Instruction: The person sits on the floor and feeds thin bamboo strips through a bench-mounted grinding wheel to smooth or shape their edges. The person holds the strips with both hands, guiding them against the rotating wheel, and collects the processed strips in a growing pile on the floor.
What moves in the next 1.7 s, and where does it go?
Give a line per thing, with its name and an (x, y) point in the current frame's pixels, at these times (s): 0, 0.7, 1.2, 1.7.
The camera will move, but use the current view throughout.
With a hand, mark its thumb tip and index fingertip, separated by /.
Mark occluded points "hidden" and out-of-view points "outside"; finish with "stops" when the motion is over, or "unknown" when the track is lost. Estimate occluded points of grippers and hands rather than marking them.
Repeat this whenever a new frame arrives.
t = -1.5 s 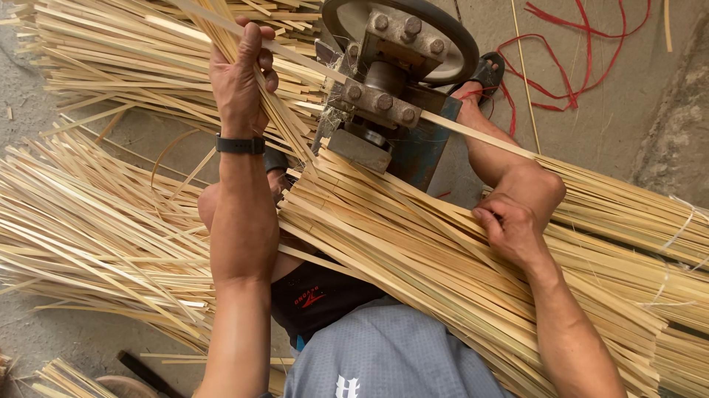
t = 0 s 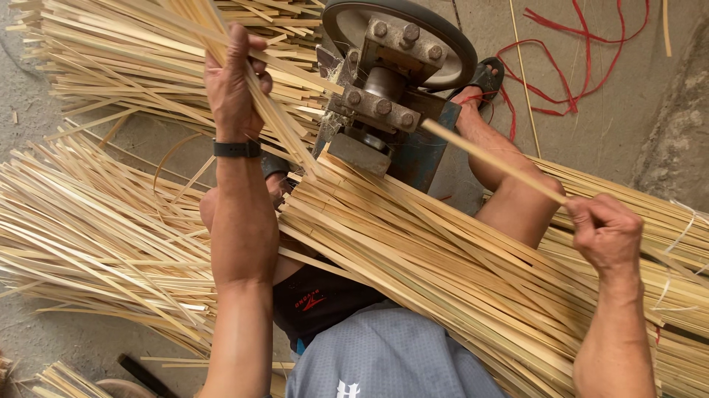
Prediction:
small bunch of bamboo strips: (248, 80) (253, 82) (241, 78) (224, 79)
thin bamboo strip: (559, 198) (426, 130) (258, 62) hidden
thin bamboo strip: hidden hidden (522, 226) (550, 185)
left hand: (231, 36)/(239, 31) (246, 41)/(244, 29) (222, 38)/(224, 27) (207, 46)/(205, 33)
right hand: (567, 200)/(568, 207) (467, 224)/(469, 221) (508, 224)/(511, 220) (541, 185)/(548, 187)

